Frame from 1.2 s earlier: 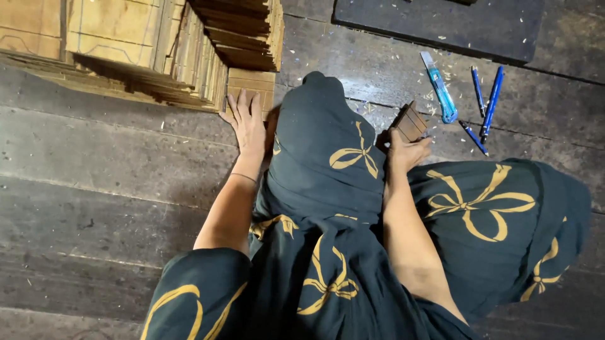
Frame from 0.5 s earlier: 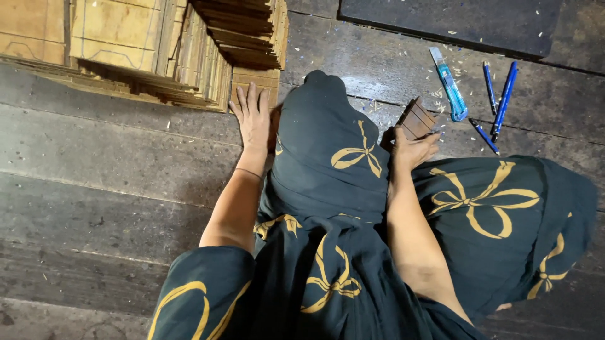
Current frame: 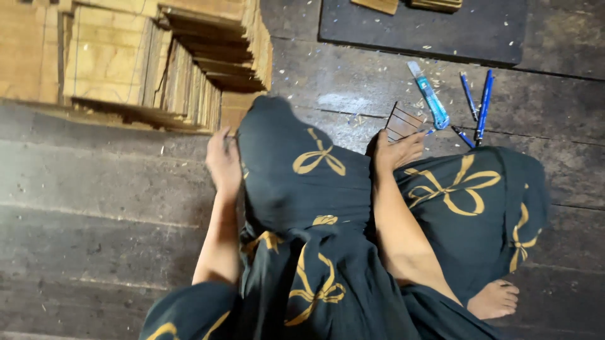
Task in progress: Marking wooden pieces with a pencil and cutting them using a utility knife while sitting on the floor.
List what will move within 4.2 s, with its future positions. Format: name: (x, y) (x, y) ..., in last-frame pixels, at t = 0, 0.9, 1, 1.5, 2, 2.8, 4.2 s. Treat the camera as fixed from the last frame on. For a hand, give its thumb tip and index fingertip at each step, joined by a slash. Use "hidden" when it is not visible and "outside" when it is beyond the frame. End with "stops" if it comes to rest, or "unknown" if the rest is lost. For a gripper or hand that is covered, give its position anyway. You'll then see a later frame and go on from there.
dark brown lined template: (403, 125) (434, 107) (435, 106) (434, 108) (432, 110) (404, 107) (351, 68)
square light wooden piece: (375, 3) outside outside (365, 71) (353, 80) (354, 69) (353, 66)
blue marking pencil: (417, 136) (443, 119) (442, 119) (446, 122) (448, 123) (431, 118) (371, 82)
left hand: (233, 143)/(228, 127) (397, 20)/outside (400, 21)/outside (372, 100)/(356, 55) (344, 114)/(345, 80) (348, 98)/(345, 72) (340, 82)/(337, 58)
right hand: (382, 133)/(426, 132) (413, 110)/(451, 116) (414, 109)/(452, 115) (410, 112)/(449, 116) (408, 113)/(447, 119) (392, 122)/(430, 118) (360, 94)/(375, 79)

